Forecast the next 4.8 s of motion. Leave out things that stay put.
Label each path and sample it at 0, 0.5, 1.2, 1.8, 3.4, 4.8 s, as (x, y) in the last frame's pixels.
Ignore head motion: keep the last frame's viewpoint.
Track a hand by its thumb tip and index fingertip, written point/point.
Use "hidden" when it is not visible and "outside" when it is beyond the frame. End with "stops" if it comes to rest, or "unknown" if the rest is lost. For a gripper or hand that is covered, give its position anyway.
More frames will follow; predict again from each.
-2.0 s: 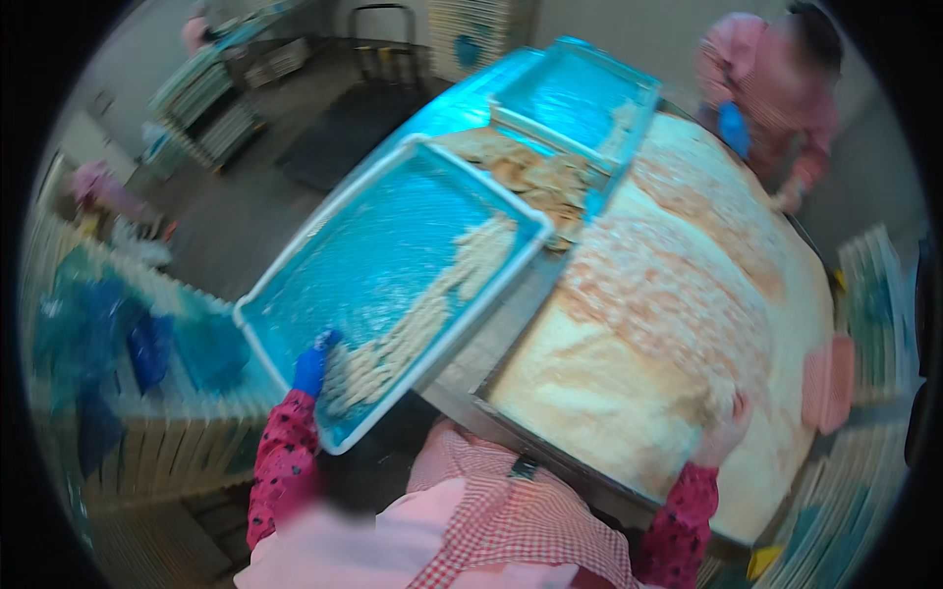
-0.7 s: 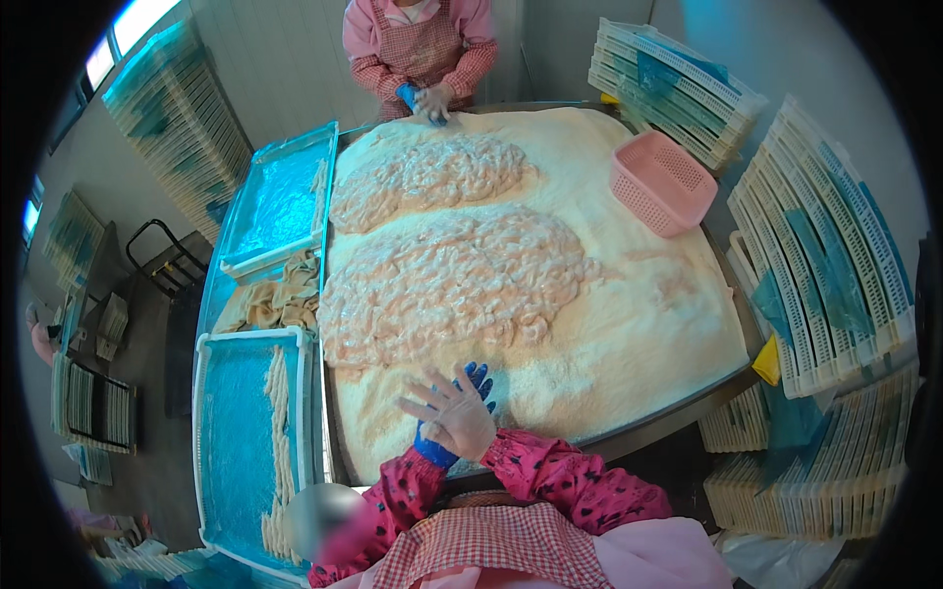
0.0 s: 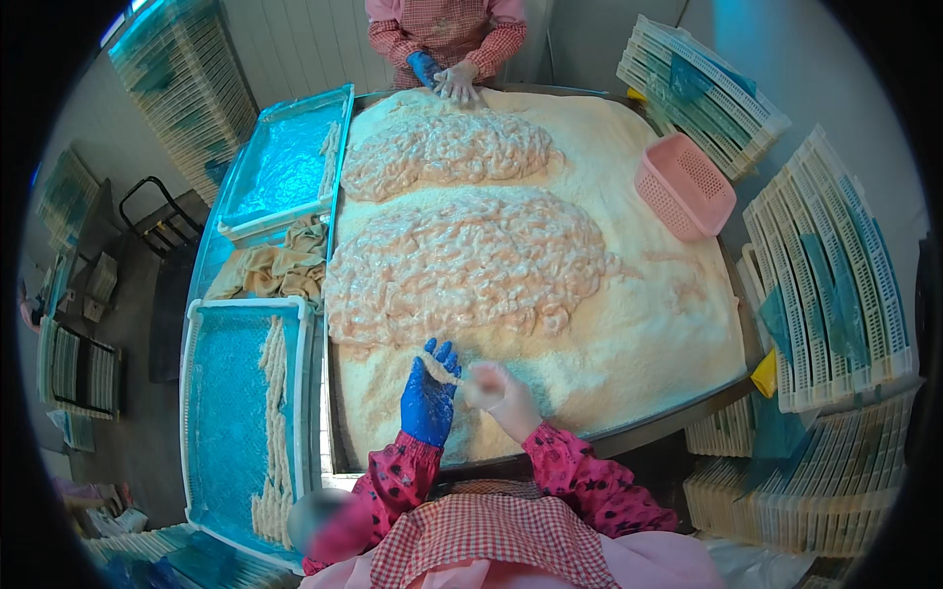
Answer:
flour-coated meat strip: (441, 371) (436, 358) (426, 350) (449, 369) (433, 363) (469, 372)
left hand: (415, 358)/(434, 339) (430, 352)/(433, 330) (427, 372)/(414, 339) (446, 378)/(440, 365) (435, 368)/(434, 357) (449, 372)/(470, 353)
right hand: (472, 393)/(471, 370) (463, 389)/(464, 373) (515, 376)/(516, 361) (463, 380)/(460, 367) (509, 375)/(503, 355) (446, 386)/(440, 343)

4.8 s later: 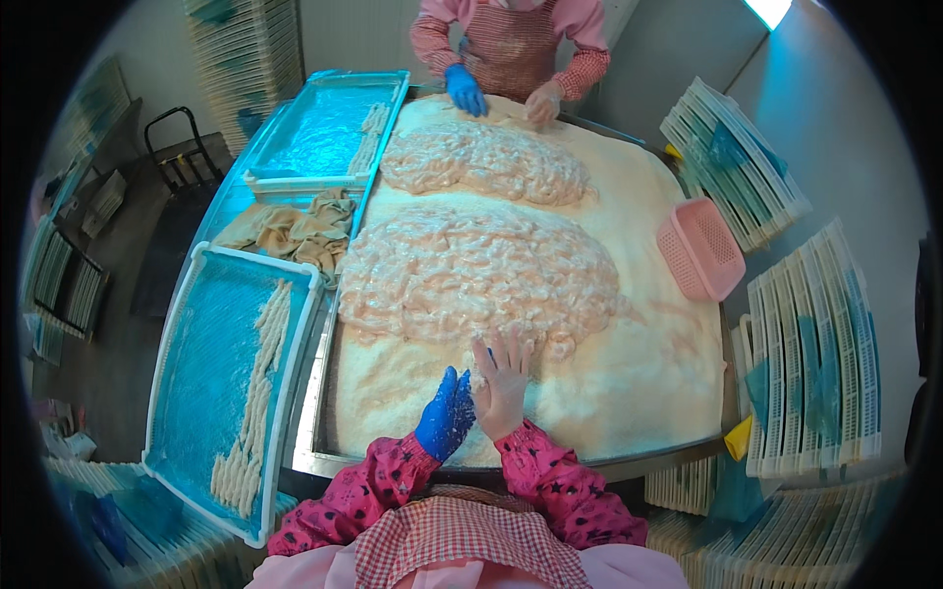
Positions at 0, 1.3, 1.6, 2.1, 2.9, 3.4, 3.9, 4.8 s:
flour-coated meat strip: (474, 380) hidden hidden (263, 296) (256, 314) stops
flour-coated meat strip: hidden hidden hidden hidden (545, 306) (480, 396) (476, 392) (434, 390)
left hand: (454, 376)/(475, 361) (429, 379)/(447, 381) (433, 370)/(460, 368) (255, 299)/(262, 284) (263, 335)/(262, 314) (442, 400)/(435, 370) (458, 416)/(465, 388) (414, 364)/(438, 358)
right hand: (454, 388)/(456, 346) (459, 398)/(463, 364) (437, 418)/(448, 360) (511, 302)/(507, 288) (537, 308)/(537, 301) (538, 406)/(546, 388) (498, 414)/(501, 379) (522, 341)/(536, 313)

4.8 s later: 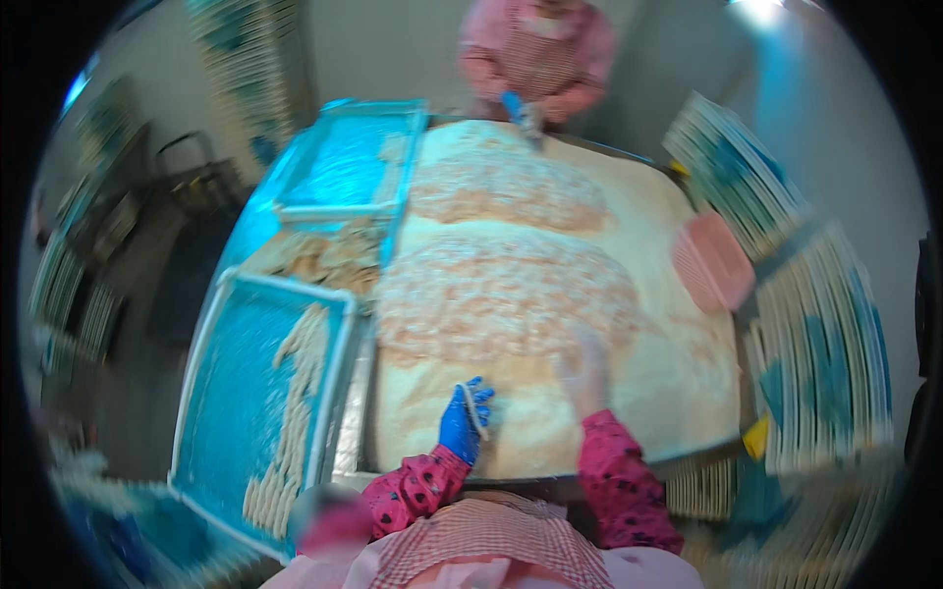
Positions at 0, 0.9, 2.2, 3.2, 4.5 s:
flour-coated meat strip: (473, 409) (277, 428) hidden hidden hidden
flour-coated meat strip: hidden (590, 340) (565, 334) (537, 401) (519, 402)
left hand: (454, 385)/(476, 379) (267, 406)/(278, 401) (442, 399)/(448, 385) (524, 412)/(531, 403) (505, 417)/(512, 389)
right hand: (556, 361)/(569, 334) (587, 348)/(590, 337) (588, 343)/(592, 331) (547, 407)/(547, 401) (538, 416)/(542, 387)

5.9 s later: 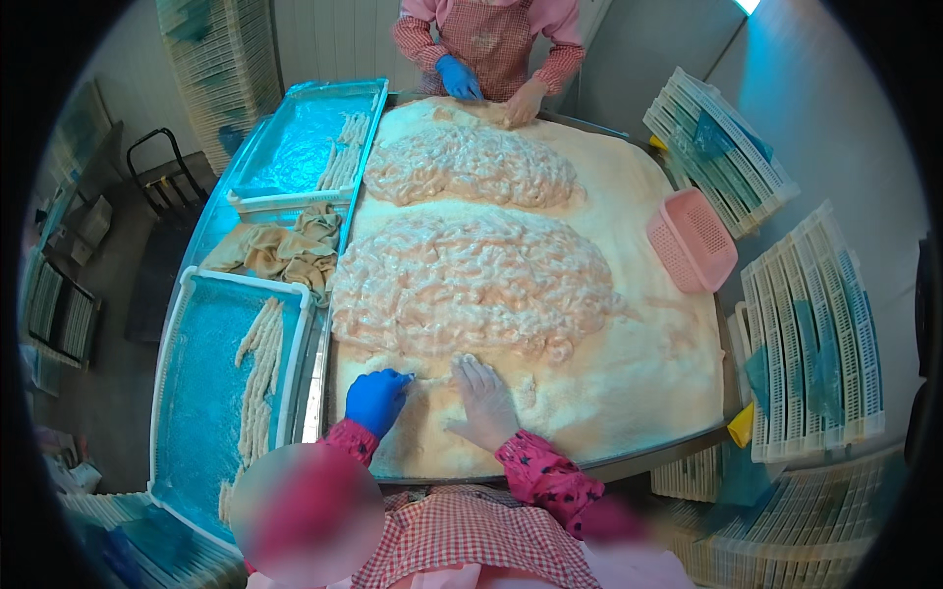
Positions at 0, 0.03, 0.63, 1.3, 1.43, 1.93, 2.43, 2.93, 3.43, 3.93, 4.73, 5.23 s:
flour-coated meat strip: (429, 381) (425, 384) (455, 382) (439, 388) (428, 396) (413, 373) (425, 448) (316, 397) (251, 427) hidden hidden hidden
flour-coated meat strip: hidden hidden hidden hidden hidden hidden hidden hidden (466, 316) (482, 391) (440, 384) (420, 394)
left hand: (408, 400)/(414, 378) (403, 402)/(409, 379) (442, 408)/(440, 372) (422, 412)/(416, 376) (418, 416)/(418, 385) (411, 380)/(420, 377) (413, 445)/(389, 392) (274, 386)/(290, 365) (232, 406)/(241, 396) (357, 431)/(342, 402) (435, 399)/(429, 369) (411, 389)/(423, 383)
right hand: (455, 414)/(461, 364) (447, 412)/(452, 360) (504, 396)/(501, 374) (483, 408)/(479, 380) (450, 419)/(439, 397) (483, 395)/(486, 365) (409, 435)/(394, 387) (485, 330)/(482, 310) (479, 326)/(477, 311) (490, 400)/(498, 376) (490, 397)/(489, 379) (479, 404)/(473, 392)

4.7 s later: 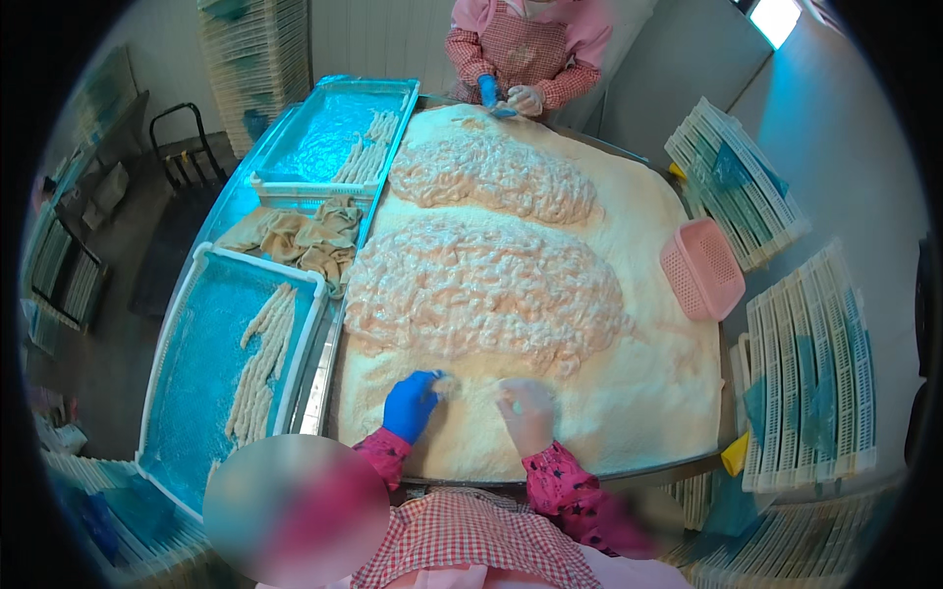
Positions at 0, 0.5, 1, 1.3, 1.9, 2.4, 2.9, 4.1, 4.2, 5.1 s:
flour-coated meat strip: (448, 386) (429, 393) (446, 398) (454, 397) (472, 392) (486, 389) (470, 404) (203, 477) (207, 466) (207, 466)
flour-coated meat strip: hidden hidden hidden hidden hidden hidden hidden (481, 311) (462, 378) (468, 389)
left hand: (440, 401)/(437, 370) (418, 388)/(431, 383) (416, 384)/(446, 376) (437, 389)/(464, 378) (429, 376)/(466, 363) (467, 417)/(482, 386) (464, 393)/(480, 390) (204, 436)/(201, 422) (239, 419)/(227, 398) (430, 415)/(441, 388)
right hand: (496, 403)/(497, 386) (484, 409)/(479, 397) (466, 415)/(467, 396) (456, 402)/(450, 369) (444, 402)/(461, 351) (546, 407)/(571, 389) (466, 396)/(479, 359) (477, 312)/(477, 302) (469, 385)/(462, 377) (502, 421)/(499, 379)

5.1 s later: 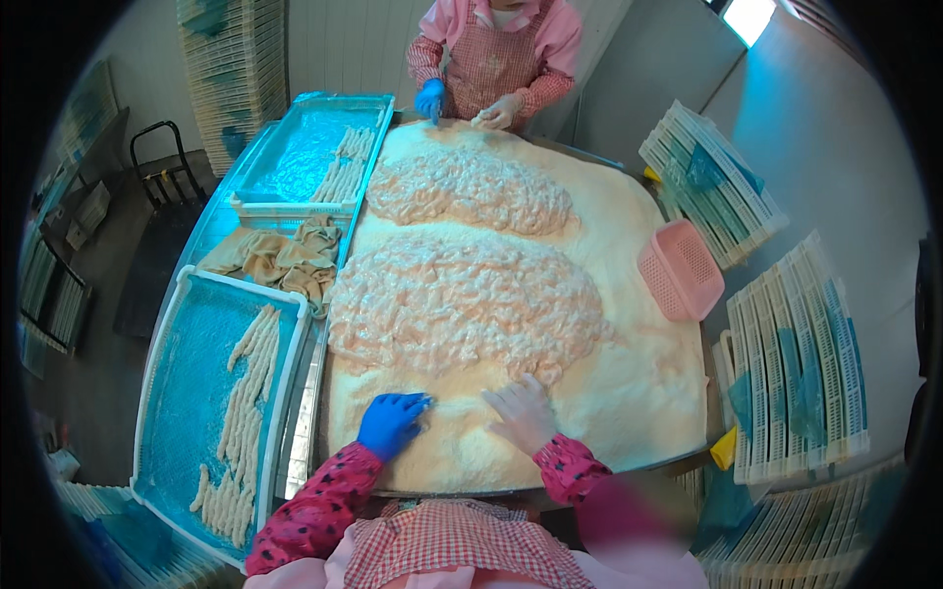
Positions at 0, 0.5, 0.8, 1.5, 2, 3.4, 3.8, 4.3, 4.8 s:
flour-coated meat strip: (457, 401) (361, 415) (312, 420) (229, 423) hidden hidden hidden hidden hidden
flour-coated meat strip: hidden hidden hidden (524, 391) (445, 427) (445, 420) (377, 413) (200, 497) hidden
left hand: (421, 428)/(430, 401) (458, 414)/(466, 399) (444, 403)/(451, 381) (214, 409)/(217, 400) (370, 424)/(364, 388) (424, 408)/(450, 403) (351, 394)/(382, 389) (176, 473)/(196, 471) (209, 463)/(204, 448)
right hand: (492, 431)/(487, 390) (441, 418)/(438, 386) (438, 426)/(448, 382) (523, 395)/(528, 382) (543, 417)/(549, 399) (433, 413)/(444, 368) (460, 318)/(450, 306) (463, 311)/(454, 302) (487, 329)/(487, 317)

